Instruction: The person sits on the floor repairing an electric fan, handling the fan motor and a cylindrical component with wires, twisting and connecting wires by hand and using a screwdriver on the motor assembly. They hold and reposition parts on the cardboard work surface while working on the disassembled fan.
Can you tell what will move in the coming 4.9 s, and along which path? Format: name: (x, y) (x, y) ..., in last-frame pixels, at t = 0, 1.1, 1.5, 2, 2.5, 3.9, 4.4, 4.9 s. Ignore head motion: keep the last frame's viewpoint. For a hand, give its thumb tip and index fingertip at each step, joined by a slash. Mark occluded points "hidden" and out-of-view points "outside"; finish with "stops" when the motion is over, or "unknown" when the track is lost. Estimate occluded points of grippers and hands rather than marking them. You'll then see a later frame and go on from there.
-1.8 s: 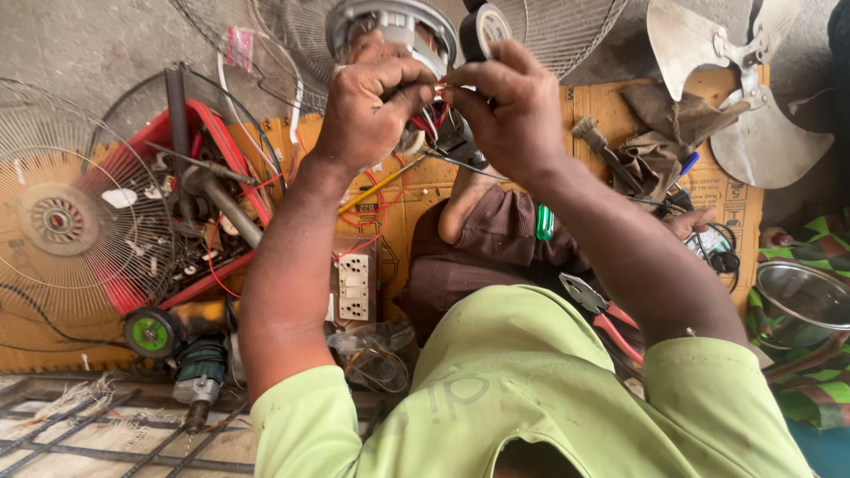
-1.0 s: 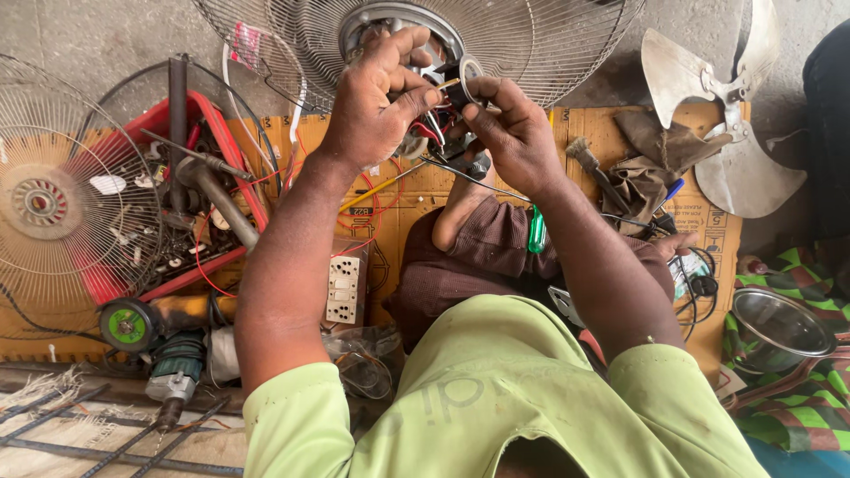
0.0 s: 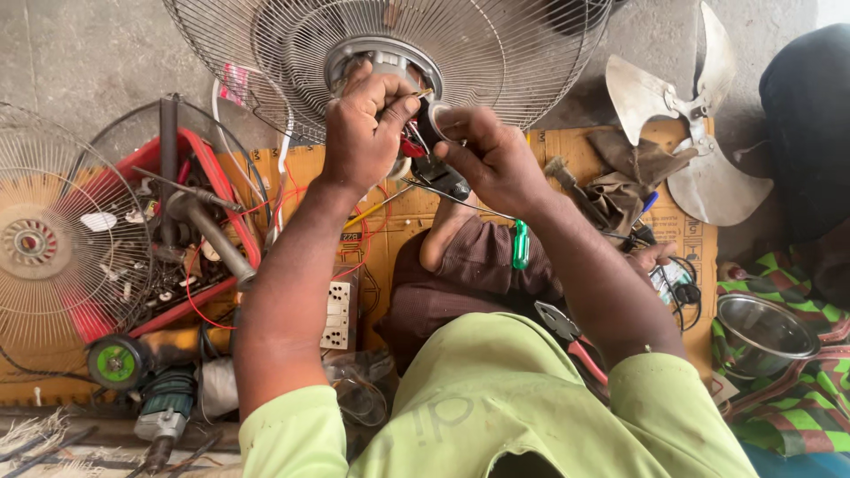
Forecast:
black electrical tape roll: (433, 123) (448, 104) (451, 131) (447, 85) (449, 124) (447, 112) (440, 134) (444, 134)
fan motor with wire grille: (385, 77) (389, 81) (388, 80) (387, 75) (386, 80) (380, 87) (377, 97) (390, 98)
cylindrical capacitor with red top and wires: hidden hidden hidden (439, 134) (431, 134) hidden (428, 169) hidden
left hand: (415, 97)/(410, 100) (430, 120)/(420, 114) (429, 108)/(427, 106) (431, 119)/(431, 118) (424, 108)/(419, 110) (418, 122)/(418, 116) (413, 132)/(412, 125) (424, 130)/(421, 125)
right hand: (440, 149)/(446, 120) (453, 138)/(476, 78) (447, 153)/(468, 106) (475, 139)/(475, 47) (446, 153)/(469, 97) (452, 146)/(459, 109) (430, 160)/(440, 104) (441, 161)/(432, 118)

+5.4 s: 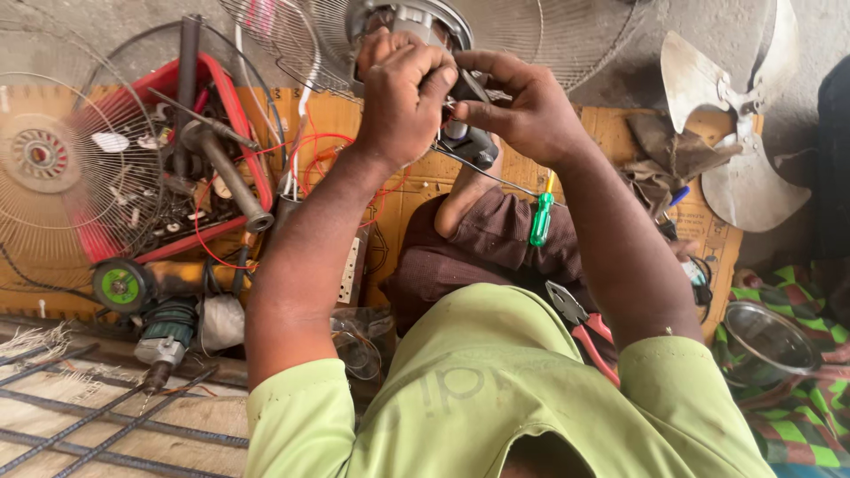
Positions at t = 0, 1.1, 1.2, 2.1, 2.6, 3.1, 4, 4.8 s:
black electrical tape roll: (469, 89) hidden hidden (567, 238) (550, 232) (515, 139) (473, 65) (469, 52)
fan motor with wire grille: (409, 32) (406, 38) (406, 37) (410, 51) hidden hidden (414, 31) (410, 32)
left hand: (454, 72)/(451, 75) (438, 54)/(436, 53) (440, 55)/(437, 55) (435, 53)/(415, 65) unknown
right hand: (460, 116)/(459, 63) (436, 91)/(440, 84) (443, 276)/(427, 259) (579, 212)/(567, 201) (577, 210)/(553, 218) (452, 158)/(478, 129) (444, 88)/(464, 57) (457, 83)/(471, 55)

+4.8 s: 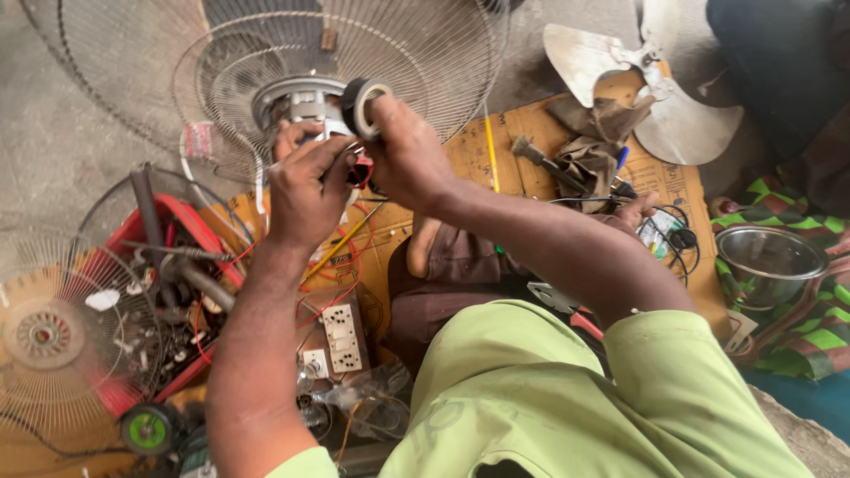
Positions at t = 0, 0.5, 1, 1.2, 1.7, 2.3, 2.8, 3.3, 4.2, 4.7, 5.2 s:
black electrical tape roll: (365, 109) (413, 75) (385, 118) (377, 119) (369, 111) (366, 127) (377, 142) (359, 116) (392, 127) (400, 132) (386, 131)
fan motor with wire grille: (305, 114) (310, 112) (311, 111) (309, 111) (306, 103) (307, 108) (311, 107) (312, 94) (318, 97) stops
left hand: (352, 153)/(353, 139) (353, 143)/(349, 133) (359, 140)/(349, 139) (355, 135)/(346, 133) (353, 137)/(327, 101) (344, 133)/(336, 132) (348, 126)/(345, 127) (351, 126)/(324, 103) (365, 124)/(366, 116) (372, 122)/(371, 118) (368, 116)/(366, 114)
right hand: (367, 137)/(368, 111) (390, 106)/(397, 98) (394, 145)/(382, 125) (392, 146)/(380, 123) (391, 135)/(374, 118) (390, 148)/(377, 134) (388, 173)/(389, 147) (396, 137)/(361, 67) (385, 98)/(374, 101) (388, 119)/(387, 112) (395, 140)/(402, 98)

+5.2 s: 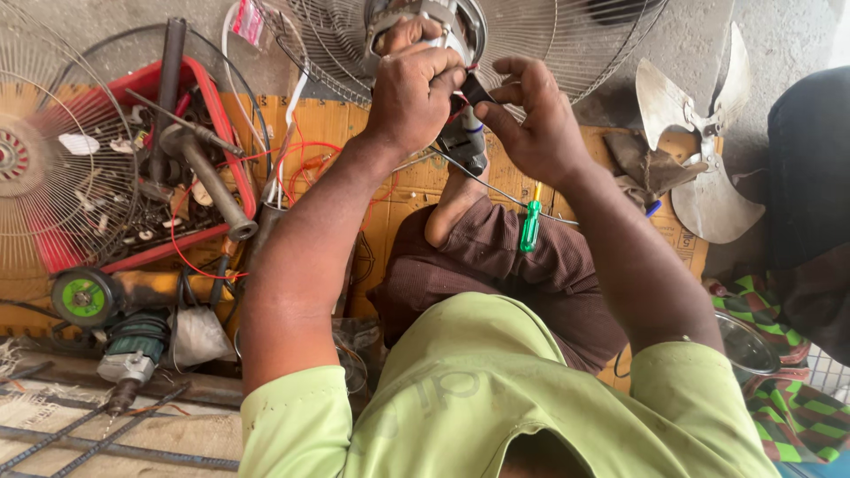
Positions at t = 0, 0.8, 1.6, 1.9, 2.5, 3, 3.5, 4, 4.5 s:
black electrical tape roll: (475, 93) (480, 45) (484, 100) (473, 42) (491, 74) (477, 85) (480, 95) (466, 73) (484, 85)
cylindrical capacitor with red top and wires: (469, 119) (472, 113) (466, 114) (473, 105) (472, 101) (463, 115) (464, 118) (462, 125) (465, 115)
left hand: (462, 71)/(461, 68) (467, 87)/(450, 48) (457, 66)/(433, 56) (454, 71)/(437, 59) (460, 71)/(459, 66) (451, 73)/(450, 72) (453, 70)/(451, 78) (445, 81)/(446, 80) (459, 73)/(458, 71)
right hand: (481, 106)/(505, 67) (486, 97)/outside (482, 134)/(507, 74) (504, 93)/(515, 0) (491, 100)/(517, 38) (477, 112)/(503, 76) (477, 125)/(506, 85) (472, 110)/(496, 49) (483, 104)/(507, 72)

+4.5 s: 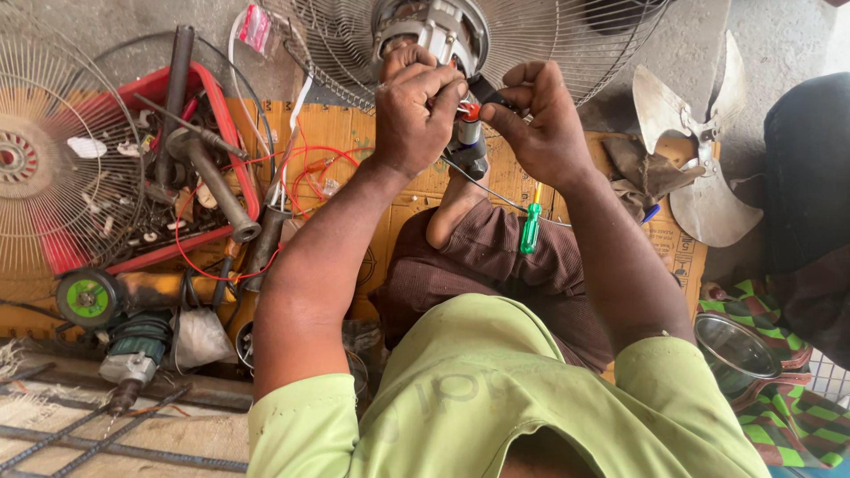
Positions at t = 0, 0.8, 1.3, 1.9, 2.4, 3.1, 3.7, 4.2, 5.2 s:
black electrical tape roll: (486, 93) (490, 88) (473, 96) (454, 111) (448, 124) (461, 109) hidden hidden (624, 188)
fan motor with wire grille: (430, 33) (429, 32) (436, 36) (434, 42) (393, 74) (402, 68) (410, 63) (411, 60) (435, 70)
cylindrical capacitor with red top and wires: (467, 122) (470, 122) (456, 133) (439, 148) (426, 166) (438, 148) (440, 145) (441, 146) (448, 143)
left hand: (461, 81)/(461, 79) (464, 82)/(465, 80) (451, 97)/(455, 76) (422, 112)/(425, 105) (419, 119)/(421, 111) (435, 107)/(440, 103) (440, 93)/(443, 97) (446, 100)/(448, 100) (452, 104)/(449, 94)
right hand: (485, 112)/(509, 81) (492, 124)/(518, 59) (471, 125)/(482, 97) (435, 148)/(440, 85) (430, 150)/(429, 105) (437, 129)/(438, 99) (443, 122)/(437, 100) (442, 122)/(440, 102) (653, 178)/(638, 168)

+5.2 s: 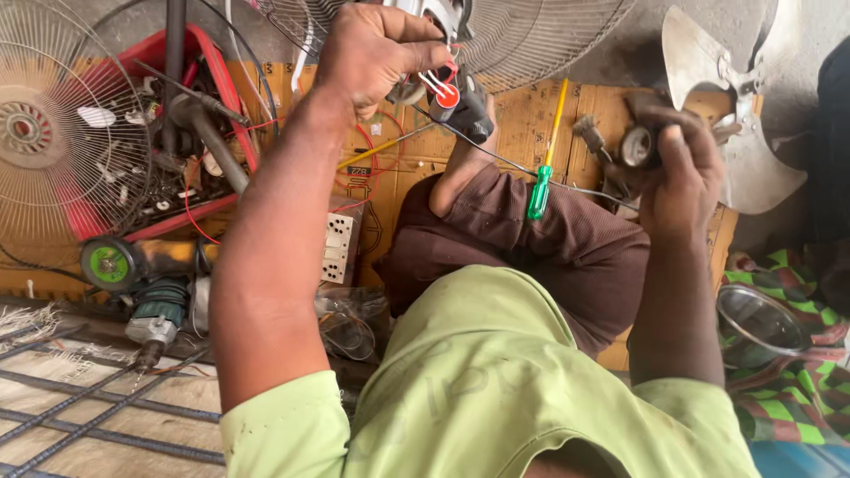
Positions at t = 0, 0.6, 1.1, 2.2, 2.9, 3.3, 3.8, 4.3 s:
black electrical tape roll: (640, 146) (594, 175) hidden hidden hidden hidden hidden hidden
red tape strip: hidden (451, 59) (451, 59) (437, 74) (461, 87) (490, 45) (492, 38) (505, 107)
left hand: (447, 55)/(445, 44) (435, 41)/(427, 37) (443, 60)/(422, 62) (463, 98)/(428, 67) (460, 50)/(418, 28) (470, 104)/(453, 46) (448, 100)/(447, 68) (455, 52)/(427, 13)
right hand: (674, 134)/(658, 123) (595, 154)/(592, 139) (496, 63)/(482, 76) (458, 37)/(448, 51) (494, 93)/(486, 107) (563, 17)/(548, 38) outside (584, 126)/(569, 137)

